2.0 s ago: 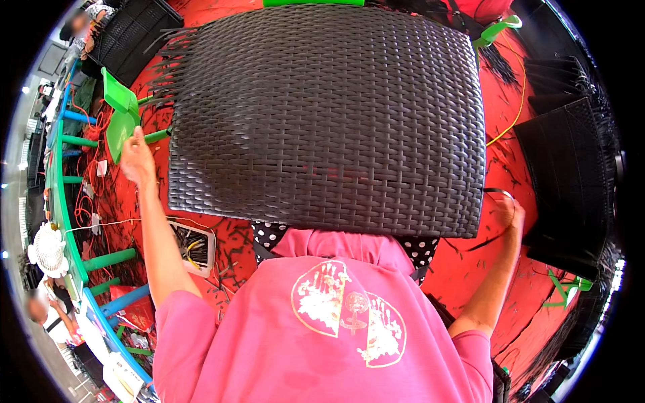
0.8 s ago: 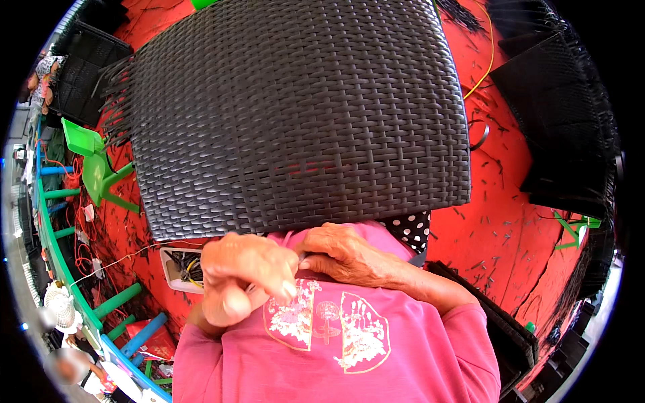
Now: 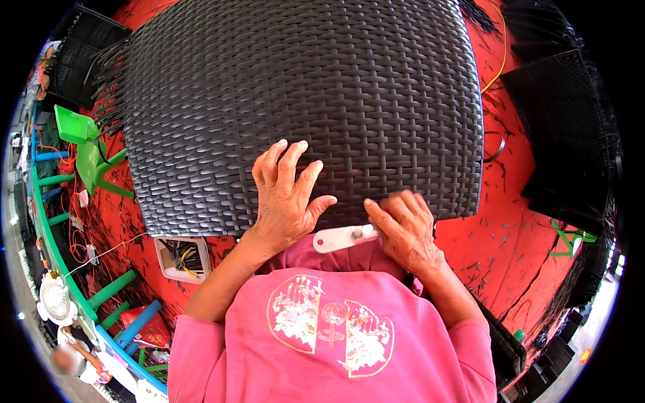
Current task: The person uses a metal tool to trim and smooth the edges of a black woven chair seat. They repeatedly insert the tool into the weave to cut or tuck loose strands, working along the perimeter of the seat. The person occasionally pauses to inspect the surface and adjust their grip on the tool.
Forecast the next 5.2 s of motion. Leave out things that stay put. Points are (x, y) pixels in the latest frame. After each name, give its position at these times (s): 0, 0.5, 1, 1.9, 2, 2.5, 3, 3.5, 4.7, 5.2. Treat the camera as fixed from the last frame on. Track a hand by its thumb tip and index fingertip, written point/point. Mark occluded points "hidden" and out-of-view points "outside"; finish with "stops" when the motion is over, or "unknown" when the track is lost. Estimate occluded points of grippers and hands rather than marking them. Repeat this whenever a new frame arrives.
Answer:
flat pointed metal weaving tool: (346, 237) (336, 211) (332, 202) (279, 145) (308, 165) (355, 214) (355, 219) (327, 198) (303, 180) (303, 185)
left hand: (335, 199)/(317, 164) (334, 194)/(316, 167) (329, 192)/(319, 174) (294, 195)/(287, 196) (299, 206)/(287, 200) (324, 230)/(309, 223) (323, 233)/(306, 226) (308, 219)/(290, 218) (290, 207)/(273, 212) (290, 211)/(273, 214)
right hand: (380, 224)/(370, 202) (368, 195)/(358, 166) (363, 187)/(358, 171) (316, 118)/(315, 56) (338, 121)/(369, 49) (327, 169)/(325, 107) (325, 161)/(320, 109) (322, 155)/(323, 106) (289, 165)/(278, 114) (277, 169)/(259, 122)

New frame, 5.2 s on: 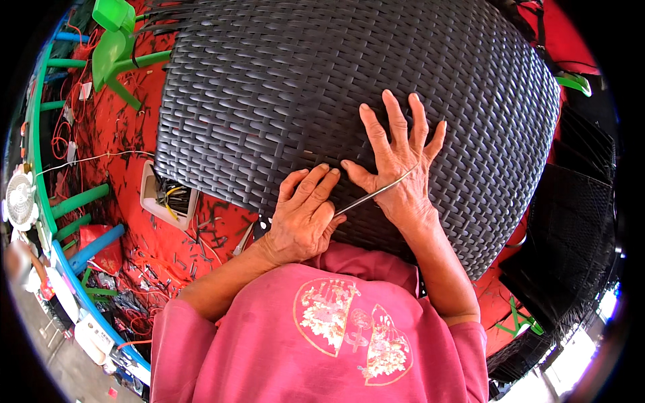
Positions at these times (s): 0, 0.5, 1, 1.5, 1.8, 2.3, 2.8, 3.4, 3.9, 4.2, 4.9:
flat pointed metal weaving tool: (368, 196) (371, 197) (326, 181) (210, 187) hidden hidden hidden hidden hidden hidden hidden
left hand: (343, 216)/(323, 211) (342, 218)/(326, 210) (302, 206)/(290, 202) (219, 191)/(226, 191) (241, 160)/(252, 140) (242, 151)/(255, 129) (245, 155)/(263, 133) (229, 143)/(240, 121) (227, 143)/(237, 123) (213, 132)/(218, 108) (217, 144)/(231, 122)
right hand: (347, 166)/(360, 113) (348, 168)/(349, 115) (320, 150)/(327, 99) (306, 142)/(305, 93) (307, 140)/(293, 97) (300, 137)/(290, 98) (270, 128)/(257, 95) (235, 111)/(233, 76) (239, 103)/(230, 71) (215, 103)/(205, 77) (205, 101)/(201, 85)

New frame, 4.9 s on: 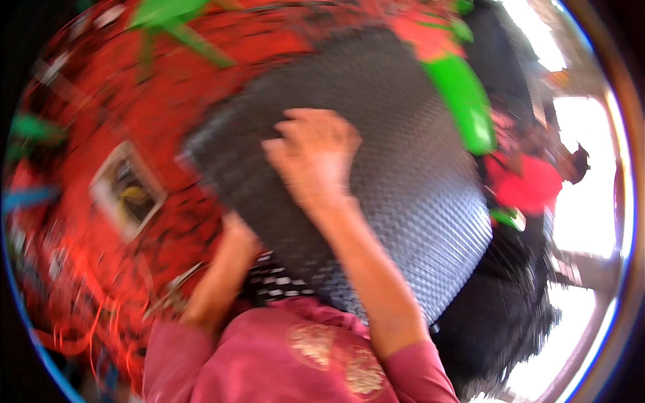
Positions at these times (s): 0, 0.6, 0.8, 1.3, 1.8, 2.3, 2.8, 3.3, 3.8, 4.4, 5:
flat pointed metal weaving tool: hidden hidden hidden hidden hidden (166, 220) (225, 84) (319, 141) (255, 159) (213, 97) (209, 72)
black plastic rattan strand: hidden hidden hidden hidden hidden (257, 95) (372, 66) (399, 96) (339, 156) (308, 105) (328, 122)
left hand: (238, 183)/(260, 169) (248, 158)/(273, 142) (243, 159)/(270, 145) (242, 156)/(267, 143) (239, 173)/(254, 161) (201, 234)/(212, 223) (268, 119)/(283, 107) (315, 167)/(322, 157) (269, 208)/(281, 203) (257, 152)/(260, 134) (209, 105)/(217, 104)
right hand: (273, 148)/(281, 132) (277, 125)/(278, 102) (279, 128)/(280, 104) (265, 132)/(262, 107) (252, 126)/(255, 111) (255, 103)/(241, 60) outside (490, 56)/(440, 32) (274, 116)/(292, 147) outside/(216, 26) (256, 58)/(260, 92)

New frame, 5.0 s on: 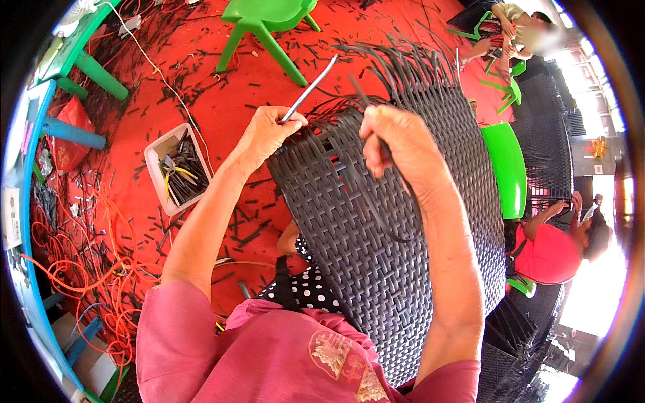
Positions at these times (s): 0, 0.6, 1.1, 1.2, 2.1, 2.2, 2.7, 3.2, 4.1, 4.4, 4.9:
flat pointed metal weaving tool: (305, 94) (327, 103) (331, 106) (324, 95) (142, 55) (155, 57) (321, 98) (308, 78) (443, 176) (354, 134) (349, 134)
black plastic rattan strand: (395, 171) (378, 184) (361, 180) (356, 173) (273, 99) (290, 106) hidden hidden hidden hidden hidden
left hand: (298, 124)/(305, 125) (315, 129)/(307, 137) (317, 133)/(314, 138) (316, 122)/(315, 129) (168, 49)/(169, 58) (188, 54)/(187, 64) (317, 120)/(304, 129) (317, 114)/(309, 117) (332, 175)/(318, 174) (316, 125)/(314, 126) (327, 123)/(324, 130)
right hand: (370, 109)/(363, 135) (347, 156)/(353, 177) (334, 156)/(344, 175) (334, 151)/(343, 168) (374, 175)/(373, 169) (366, 176)/(366, 170) (339, 184)/(343, 161) (333, 185)/(336, 162) (429, 187)/(421, 193) (343, 155)/(363, 151) (338, 155)/(356, 152)

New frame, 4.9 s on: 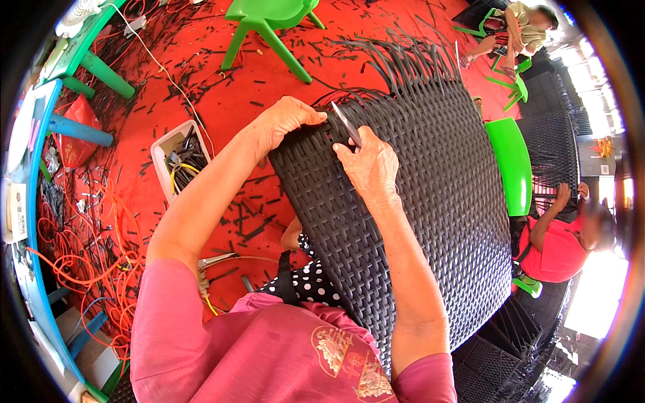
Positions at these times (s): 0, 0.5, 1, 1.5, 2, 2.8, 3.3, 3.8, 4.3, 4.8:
flat pointed metal weaving tool: (349, 127) (351, 127) (361, 123) (355, 144) (351, 139) (361, 182) (354, 185) (381, 187) (368, 212) (367, 206)
left hand: (326, 116)/(324, 124) (332, 119)/(326, 117) (343, 113)/(333, 111) (340, 112)/(330, 110) (331, 111)/(324, 112) (331, 194)/(345, 180) (332, 202)/(340, 185) (330, 198)/(344, 182) (339, 219)/(353, 206) (340, 222)/(341, 210)
right hand: (338, 149)/(355, 146) (338, 150)/(358, 146) (345, 144)/(365, 143) (349, 160)/(366, 156) (348, 157)/(363, 156) (356, 192)/(374, 192) (350, 193)/(365, 195) (374, 203)/(384, 200) (365, 221)/(378, 221) (364, 217)/(378, 215)

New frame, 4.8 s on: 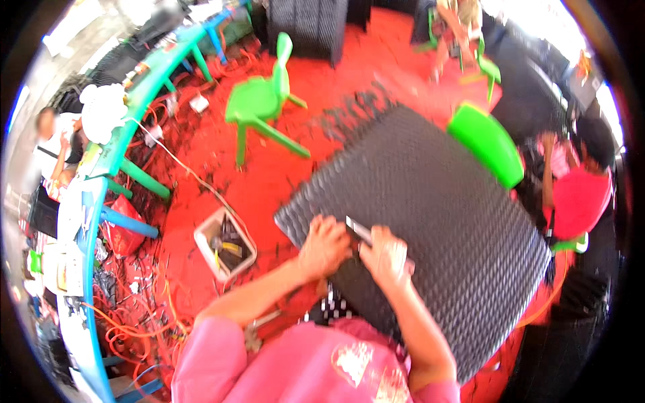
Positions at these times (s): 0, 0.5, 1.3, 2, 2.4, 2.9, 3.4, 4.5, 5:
flat pointed metal weaving tool: (363, 233) (397, 249) (396, 240) (394, 269) (382, 270) (382, 280) (381, 281) (401, 286) (437, 268)
left hand: (347, 253)/(344, 243) (353, 260)/(359, 249) (360, 270)/(363, 257) (364, 269)/(372, 261) (368, 271)/(373, 263) (360, 272)/(362, 264) (364, 271)/(360, 264) (379, 291)/(388, 279) (381, 292)/(388, 280)
right hand: (364, 242)/(375, 237) (394, 261)/(404, 260) (389, 255)/(401, 255) (395, 279)/(405, 277) (392, 278)/(395, 280) (383, 284)/(391, 278) (383, 282)/(391, 276) (403, 289)/(411, 287) (428, 281)/(432, 283)

